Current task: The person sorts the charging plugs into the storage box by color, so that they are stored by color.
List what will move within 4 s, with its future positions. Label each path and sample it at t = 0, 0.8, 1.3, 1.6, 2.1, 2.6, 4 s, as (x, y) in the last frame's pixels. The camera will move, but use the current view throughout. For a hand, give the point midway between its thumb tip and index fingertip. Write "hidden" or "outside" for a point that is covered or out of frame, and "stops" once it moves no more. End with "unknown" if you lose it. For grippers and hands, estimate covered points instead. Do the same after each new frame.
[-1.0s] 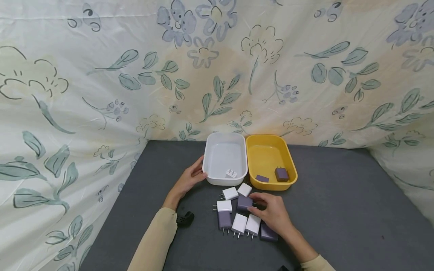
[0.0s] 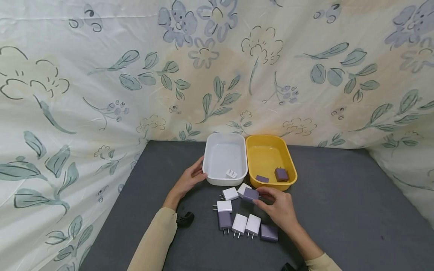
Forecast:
purple charging plug: (251, 195) (259, 187) (262, 184) (266, 181) (269, 178) (273, 175) (272, 176)
right hand: (257, 197) (265, 189) (269, 187) (273, 183) (277, 180) (280, 177) (285, 172)

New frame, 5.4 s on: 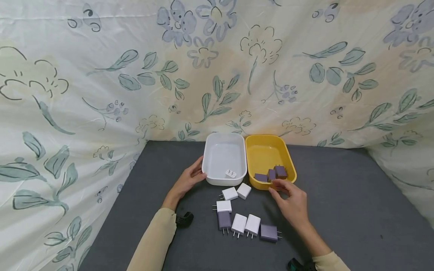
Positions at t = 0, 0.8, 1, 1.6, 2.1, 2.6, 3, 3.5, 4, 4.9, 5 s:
white charging plug: (252, 224) (252, 224) (252, 224) (252, 224) (252, 224) (252, 224) (253, 223) (253, 223) (253, 220) (253, 211) (252, 206)
right hand: (273, 187) (265, 195) (262, 198) (254, 209) (251, 214) (248, 223) (248, 225) (253, 225) (254, 222) (255, 212) (255, 208)

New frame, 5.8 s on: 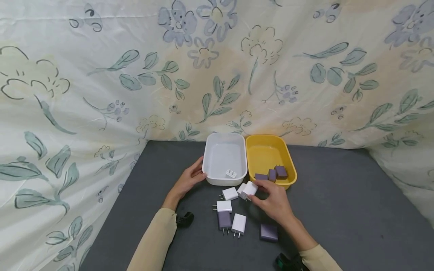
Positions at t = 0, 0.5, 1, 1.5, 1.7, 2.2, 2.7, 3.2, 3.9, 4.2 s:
white charging plug: (250, 190) (244, 181) (241, 174) (237, 167) (236, 167) (232, 166) (230, 159) stops
right hand: (252, 191) (245, 183) (244, 174) (240, 168) (238, 166) (235, 164) (242, 164) (243, 172) (241, 181) (239, 184)

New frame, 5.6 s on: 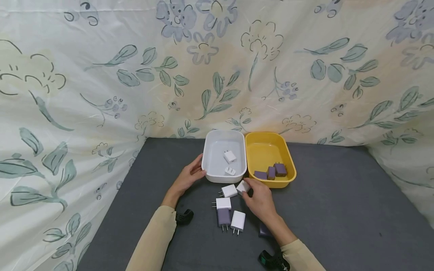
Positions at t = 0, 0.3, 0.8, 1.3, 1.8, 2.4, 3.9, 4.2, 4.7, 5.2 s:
white charging plug: (243, 187) (244, 189) (244, 192) (244, 193) (243, 191) (241, 184) (235, 168) (235, 165) (231, 159) (215, 158)
right hand: (245, 187) (246, 189) (247, 193) (248, 195) (248, 193) (245, 187) (240, 170) (239, 166) (235, 162) (236, 160)

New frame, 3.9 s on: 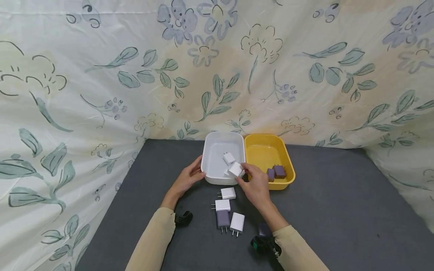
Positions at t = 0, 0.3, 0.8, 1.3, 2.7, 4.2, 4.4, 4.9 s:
white charging plug: (235, 170) (236, 166) (232, 161) (215, 160) stops
right hand: (240, 171) (239, 168) (235, 164) (235, 161) (239, 175) (233, 191) stops

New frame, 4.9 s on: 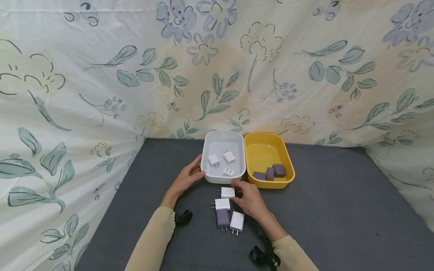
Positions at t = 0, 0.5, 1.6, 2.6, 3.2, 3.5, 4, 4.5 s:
white charging plug: (228, 193) (228, 192) (228, 183) (231, 165) (227, 165) stops
right hand: (233, 193) (233, 193) (234, 187) (237, 167) (235, 162) (240, 160) (243, 166) (243, 175)

